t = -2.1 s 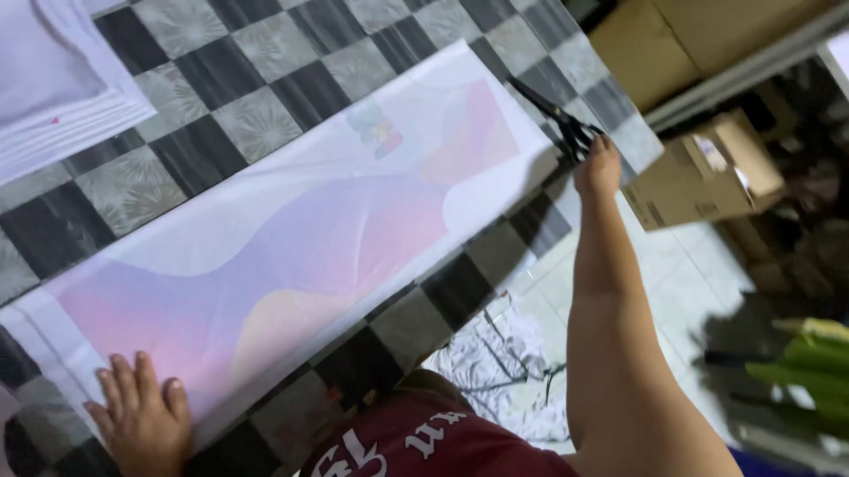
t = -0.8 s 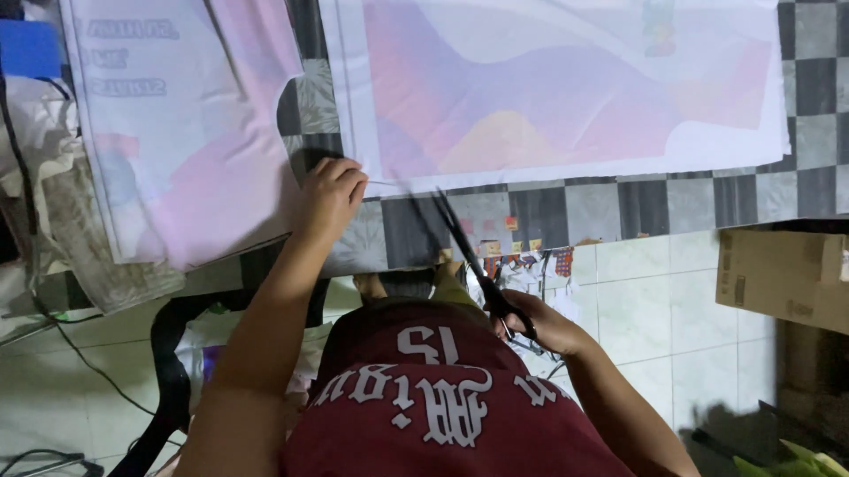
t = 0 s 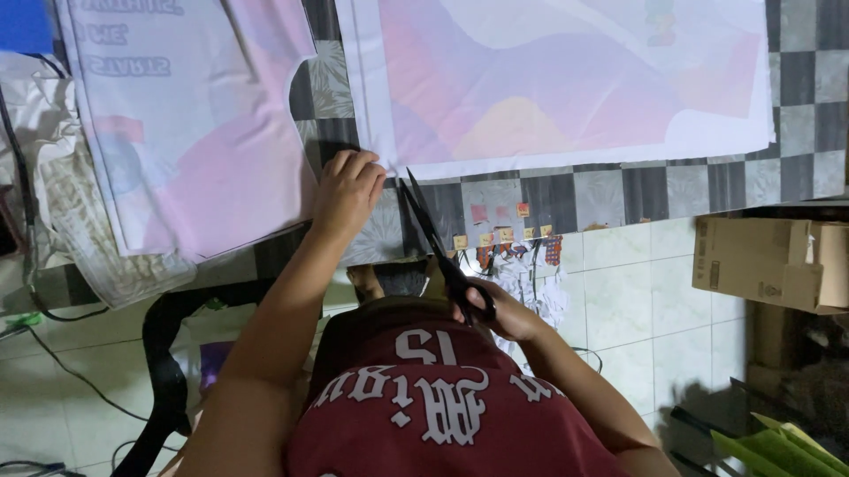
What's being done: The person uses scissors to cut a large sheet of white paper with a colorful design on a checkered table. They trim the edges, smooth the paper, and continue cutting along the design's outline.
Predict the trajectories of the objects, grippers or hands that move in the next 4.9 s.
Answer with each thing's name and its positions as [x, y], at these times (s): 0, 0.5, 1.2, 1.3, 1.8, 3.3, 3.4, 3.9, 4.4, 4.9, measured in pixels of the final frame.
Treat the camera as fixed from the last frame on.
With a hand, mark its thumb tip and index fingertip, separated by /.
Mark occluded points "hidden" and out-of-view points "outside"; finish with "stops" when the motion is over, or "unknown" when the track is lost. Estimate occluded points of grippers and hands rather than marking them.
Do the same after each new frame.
black scissors: [444, 261] [420, 235] [418, 231] [417, 232] [415, 230] [399, 189] [400, 185] [396, 146] [396, 148] [391, 107]
large white sheet with colorful design: [557, 73] [557, 72] [556, 72] [555, 70] [554, 69] [547, 65] [544, 64] [542, 62] stops
right hand: [463, 286]/[451, 299] [430, 258]/[422, 269] [419, 252]/[416, 270] [419, 252]/[416, 270] [421, 248]/[416, 269] [396, 217]/[401, 237] [396, 214]/[401, 236] [396, 166]/[395, 198] [394, 173]/[397, 199] [393, 125]/[392, 163]

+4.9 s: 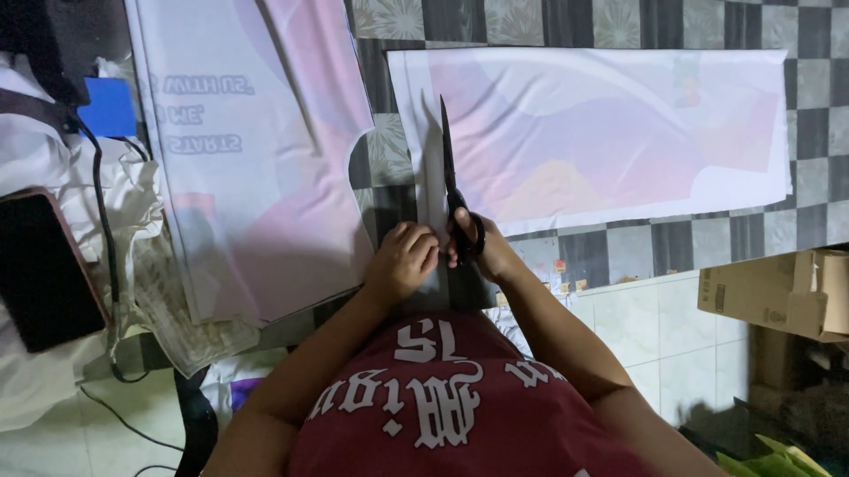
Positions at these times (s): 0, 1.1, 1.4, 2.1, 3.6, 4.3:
black scissors: [451, 186] [447, 147] [446, 149] [445, 125] [725, 283] [768, 292]
large white sheet with colorful design: [597, 139] [601, 137] [600, 138] [608, 140] [546, 139] [546, 139]
long white trimmed strip: [419, 148] [421, 149] [420, 150] [422, 148] [738, 319] hidden
left hand: [436, 246]/[433, 246] [438, 242]/[433, 250] [439, 243]/[434, 248] [441, 242]/[432, 248] [726, 318]/[734, 317] [717, 200]/[732, 187]
right hand: [456, 206]/[448, 233] [449, 167]/[446, 196] [444, 172]/[445, 194] [442, 143]/[443, 171] [693, 325]/[689, 308] [764, 307]/[737, 314]

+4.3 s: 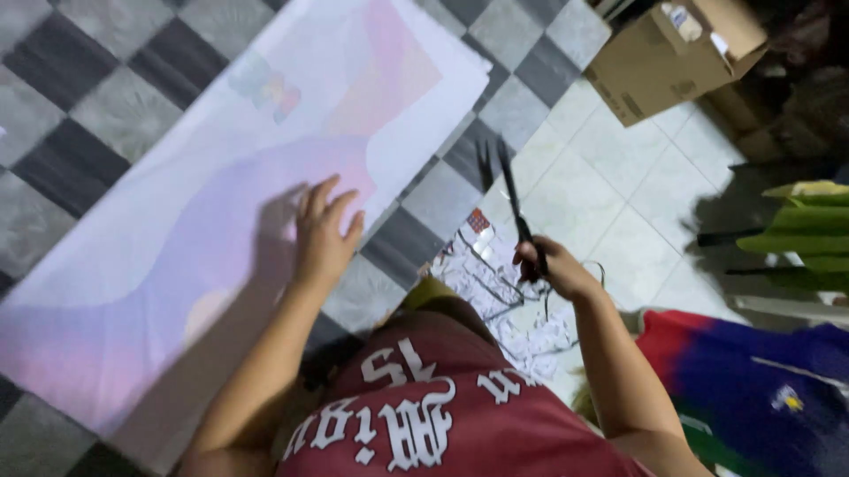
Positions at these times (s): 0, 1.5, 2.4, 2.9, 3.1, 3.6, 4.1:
black scissors: [519, 217] [492, 145] [479, 123] [475, 123] [473, 112] [459, 98] [459, 93]
large white sheet with colorful design: [245, 219] [266, 219] [274, 210] [276, 208] [276, 204] stops
left hand: [361, 213]/[355, 194] [455, 104]/[455, 101] [458, 99]/[455, 99] stops
right hand: [516, 245]/[517, 255] [505, 173]/[510, 183] [494, 145]/[497, 160] [488, 152]/[499, 163] [486, 133]/[491, 151] [470, 120]/[476, 138] [468, 115]/[475, 133]

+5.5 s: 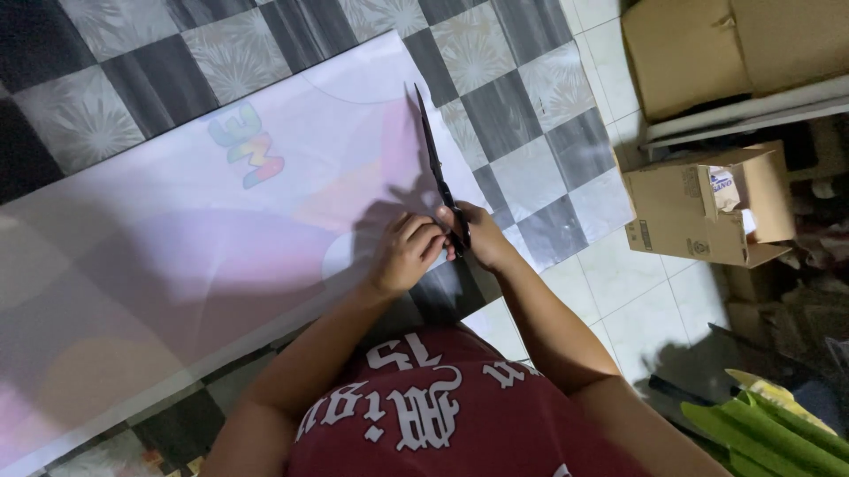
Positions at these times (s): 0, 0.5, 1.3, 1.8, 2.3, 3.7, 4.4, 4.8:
black scissors: [439, 178] [438, 179] [437, 155] [438, 159] [450, 147] [641, 153] [587, 112] [583, 110]
large white sheet with colorful design: [212, 245] [212, 244] [213, 240] [211, 245] [193, 264] [203, 287] [187, 268] [188, 265]
short tapered white offcut: hidden hidden [457, 152] [457, 152] [448, 133] hidden hidden hidden
left hand: [443, 234]/[439, 235] [441, 232]/[438, 233] [442, 230]/[442, 230] [443, 231]/[442, 231] [425, 248]/[428, 240] [382, 192]/[380, 191] [389, 112]/[391, 94] [395, 77]/[391, 58]
right hand: [436, 210]/[442, 224] [432, 209]/[440, 225] [431, 180]/[437, 198] [427, 183]/[437, 201] [463, 210]/[475, 185] [634, 199]/[656, 184] [586, 166]/[603, 151] [578, 160]/[595, 146]

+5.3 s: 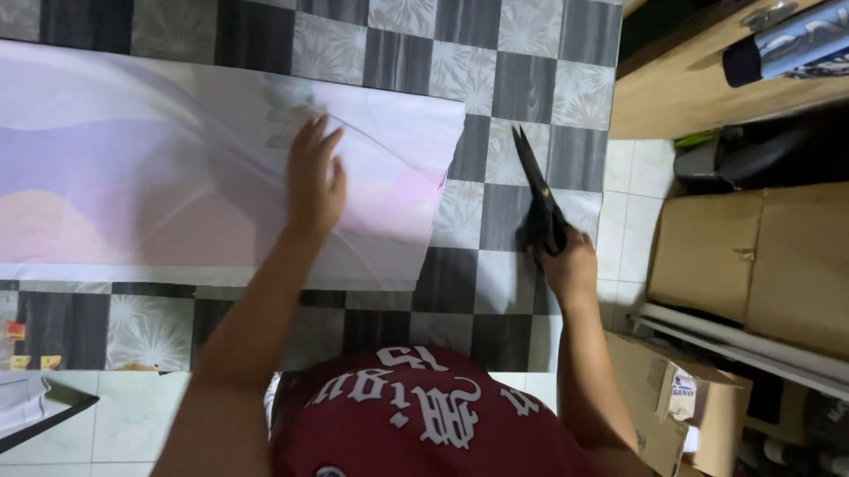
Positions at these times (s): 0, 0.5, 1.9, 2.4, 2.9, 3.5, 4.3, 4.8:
black scissors: [543, 195] [543, 169] stops
large white sheet with colorful design: [186, 175] [175, 174] [168, 172] [173, 171] [169, 172] [154, 170] stops
left hand: [335, 157]/[343, 129] [371, 286]/[370, 276] [368, 283]/[367, 279] [369, 281]/[367, 279] [360, 281]/[362, 260] [297, 251]/[240, 214] [49, 243]/outside [3, 84]/outside
right hand: [538, 248]/[563, 230] [478, 137]/[480, 133] [440, 92]/[456, 85] [454, 78]/[464, 81] [439, 87]/[443, 74] [375, 159]/[380, 98] [340, 211]/[360, 152] [324, 114]/[361, 75]

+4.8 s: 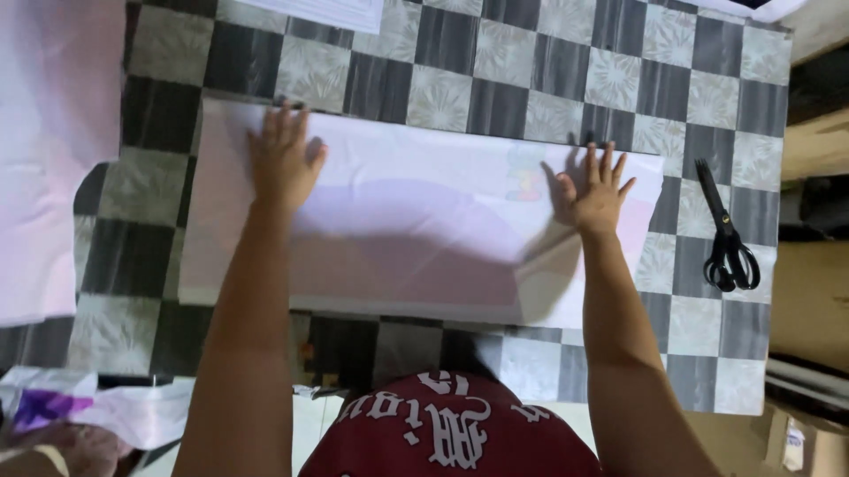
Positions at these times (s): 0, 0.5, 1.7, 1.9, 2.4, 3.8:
large white sheet with colorful design: [418, 215] [418, 215] [418, 215] [418, 215] [396, 209] [416, 233]
left hand: [324, 148]/[306, 111] [284, 135]/[246, 88] [452, 301]/[451, 290] [457, 315]/[453, 306] [553, 336]/[560, 329] [543, 317]/[548, 308]
right hand: [560, 175]/[592, 145] [572, 181]/[609, 154] [638, 302]/[639, 295] [672, 246]/[676, 247] [624, 169]/[629, 145] [575, 318]/[571, 313]

